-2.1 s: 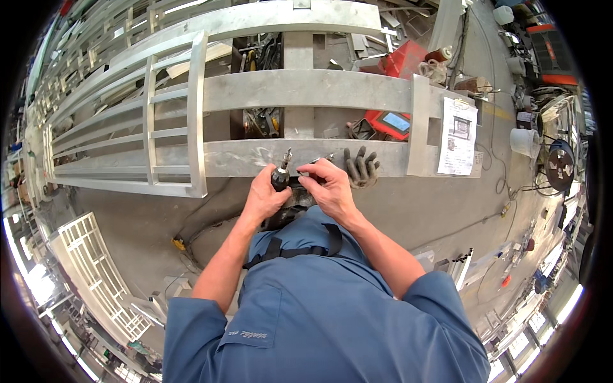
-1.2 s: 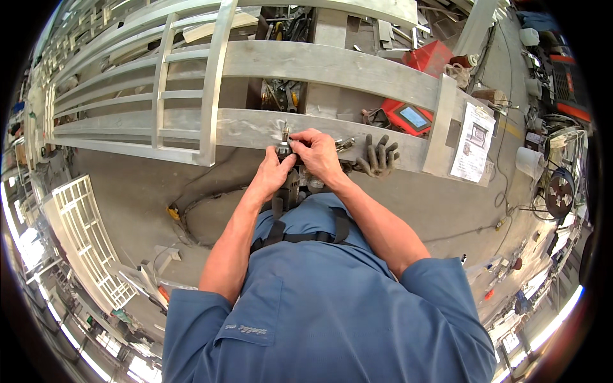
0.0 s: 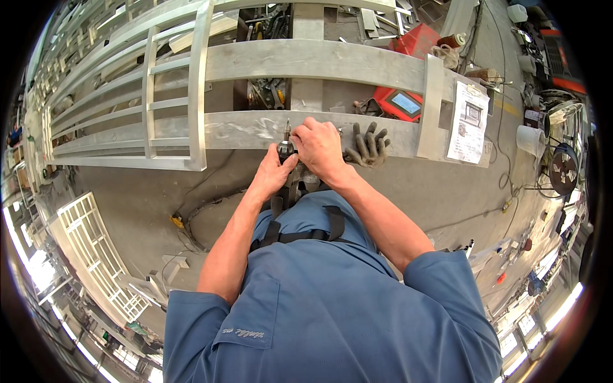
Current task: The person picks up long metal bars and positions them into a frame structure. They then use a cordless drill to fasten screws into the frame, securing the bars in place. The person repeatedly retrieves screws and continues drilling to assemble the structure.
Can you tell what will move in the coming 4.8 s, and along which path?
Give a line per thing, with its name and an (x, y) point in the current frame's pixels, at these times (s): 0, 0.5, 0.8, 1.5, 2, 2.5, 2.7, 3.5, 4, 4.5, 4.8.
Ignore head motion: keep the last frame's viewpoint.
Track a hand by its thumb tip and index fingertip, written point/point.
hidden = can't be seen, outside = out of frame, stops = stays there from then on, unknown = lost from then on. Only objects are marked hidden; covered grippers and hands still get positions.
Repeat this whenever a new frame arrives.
right hand: (294, 138)/(297, 137) (297, 139)/(301, 136) (297, 139)/(301, 136) (294, 139)/(296, 136) (288, 137)/(292, 133) (284, 140)/(289, 134) (288, 140)/(292, 133) (287, 137)/(291, 132) (290, 150)/(287, 138) (299, 150)/(282, 140) (293, 141)/(286, 132)

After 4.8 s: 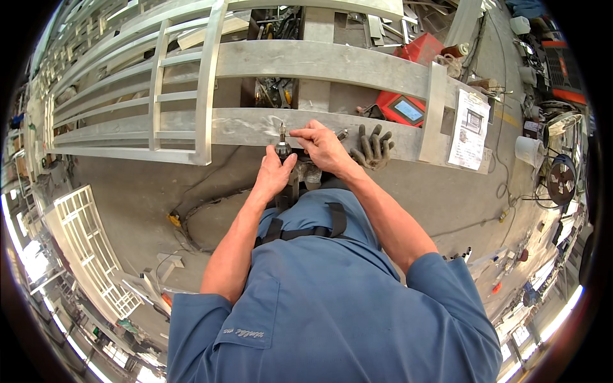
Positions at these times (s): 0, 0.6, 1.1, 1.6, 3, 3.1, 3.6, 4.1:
black power drill with metal bit: (285, 188) (282, 190) (282, 191) (281, 190) (241, 236) (244, 236) (251, 235) (251, 233)
small metal hex key: (293, 137) (289, 137) (288, 138) (287, 137) (309, 172) (315, 174) hidden hidden
left hand: (295, 156)/(279, 152) (287, 156)/(273, 156) (287, 156)/(274, 155) (287, 156)/(278, 154) (278, 191)/(278, 203) (283, 193)/(285, 203) (297, 194)/(296, 204) (298, 197)/(299, 202)
right hand: (301, 138)/(293, 129) (295, 138)/(296, 130) (294, 138)/(294, 136) (295, 144)/(296, 142) (312, 160)/(302, 168) (316, 168)/(310, 170) (322, 172)/(321, 178) (325, 172)/(325, 178)

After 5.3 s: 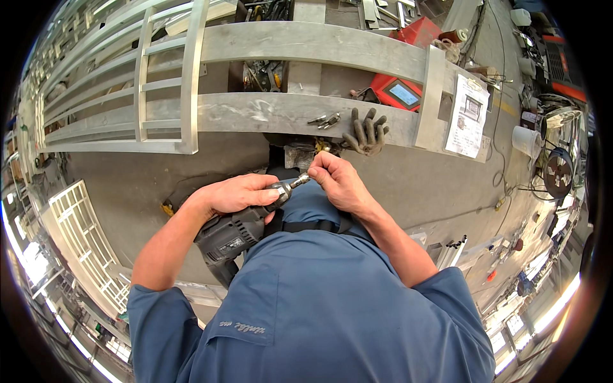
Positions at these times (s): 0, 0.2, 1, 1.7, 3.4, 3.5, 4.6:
black power drill with metal bit: (235, 233) (234, 233) (234, 231) (224, 206) (236, 214) (235, 213) (216, 224)
small metal hex key: hidden hidden hidden (311, 149) (283, 141) (284, 141) hidden
left hand: (280, 196)/(281, 202) (281, 198)/(281, 202) (280, 192)/(283, 198) (266, 156)/(257, 138) (276, 163)/(268, 138) (275, 163)/(268, 138) (257, 181)/(271, 169)
right hand: (310, 169)/(315, 176) (310, 166)/(318, 176) (309, 164)/(315, 169) (317, 153)/(304, 144) (289, 145)/(289, 143) (289, 145)/(289, 143) (290, 143)/(286, 149)

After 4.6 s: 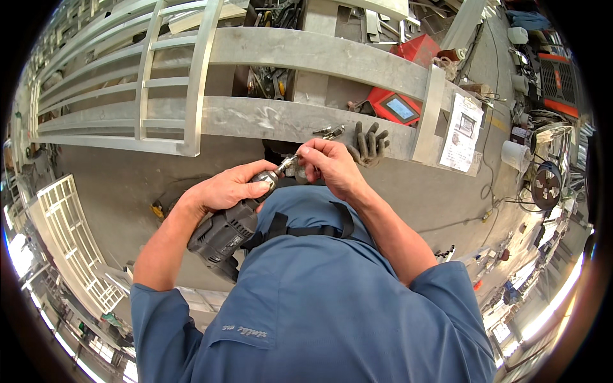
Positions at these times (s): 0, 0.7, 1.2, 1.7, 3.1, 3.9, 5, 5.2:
black power drill with metal bit: (228, 230) (228, 229) (227, 228) (227, 221) (256, 186) (251, 185) (237, 201) (238, 205)
small metal hex key: hidden hidden hidden hidden (282, 131) (271, 120) (279, 146) (278, 147)
left hand: (273, 187)/(283, 177) (276, 185)/(284, 177) (273, 188)/(283, 178) (272, 177)/(276, 169) (268, 151)/(254, 125) (262, 140)/(252, 118) (270, 163)/(266, 135) (270, 165)/(264, 139)
right hand: (303, 152)/(298, 157) (297, 155)/(299, 163) (296, 156)/(296, 163) (300, 151)/(298, 154) (291, 124)/(293, 121) (278, 122)/(280, 122) (281, 148)/(282, 154) (281, 151)/(284, 154)

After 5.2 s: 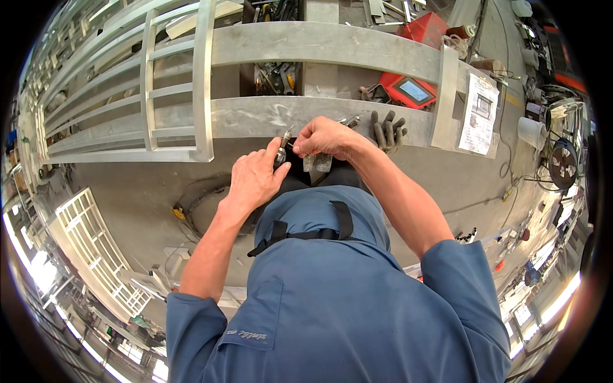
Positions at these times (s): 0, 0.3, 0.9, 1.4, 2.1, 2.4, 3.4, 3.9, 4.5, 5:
black power drill with metal bit: (257, 209) (255, 209) (253, 210) (251, 210) (266, 182) (276, 178) (231, 202) (209, 226) (218, 224) (234, 219)
small metal hex key: (292, 146) (289, 147) (282, 147) (280, 148) (282, 167) (293, 167) (298, 128) (295, 120) (300, 120) (300, 120)
left hand: (286, 166)/(277, 139) (283, 167)/(274, 139) (278, 167)/(269, 140) (277, 167)/(267, 140) (274, 186)/(268, 160) (283, 185)/(278, 158) (252, 167)/(256, 151) (233, 181)/(248, 171) (250, 182)/(264, 182) (269, 185)/(283, 186)
right hand: (296, 150)/(299, 153) (291, 155)/(297, 153) (284, 156)/(292, 154) (283, 159)/(294, 155) (285, 172)/(289, 176) (293, 177)/(299, 175) (302, 134)/(306, 131) (299, 127)/(305, 122) (287, 150)/(285, 150) (294, 170)/(291, 171)

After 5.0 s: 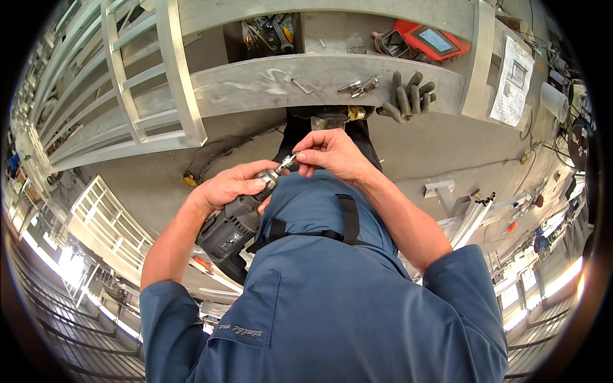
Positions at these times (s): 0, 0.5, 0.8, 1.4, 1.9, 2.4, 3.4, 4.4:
black power drill with metal bit: (233, 226) (236, 229) (236, 231) (234, 230) (219, 221) (211, 192) (222, 180) (231, 184)
small metal hex key: (301, 87) (301, 87) (301, 87) (301, 87) (301, 87) (301, 84) (267, 119) (266, 123)
left hand: (267, 185)/(287, 174) (269, 193)/(292, 179) (268, 193)/(291, 178) (266, 194)/(290, 177) (246, 185)/(268, 163) (228, 144)/(245, 123) (245, 133)/(254, 115) (261, 142)/(263, 118)
right hand: (298, 154)/(295, 155) (301, 162)/(299, 162) (299, 161)/(298, 162) (298, 161)/(297, 160) (311, 134)/(309, 129) (304, 93)/(312, 87) (278, 124)/(283, 121) (279, 126)/(284, 122)

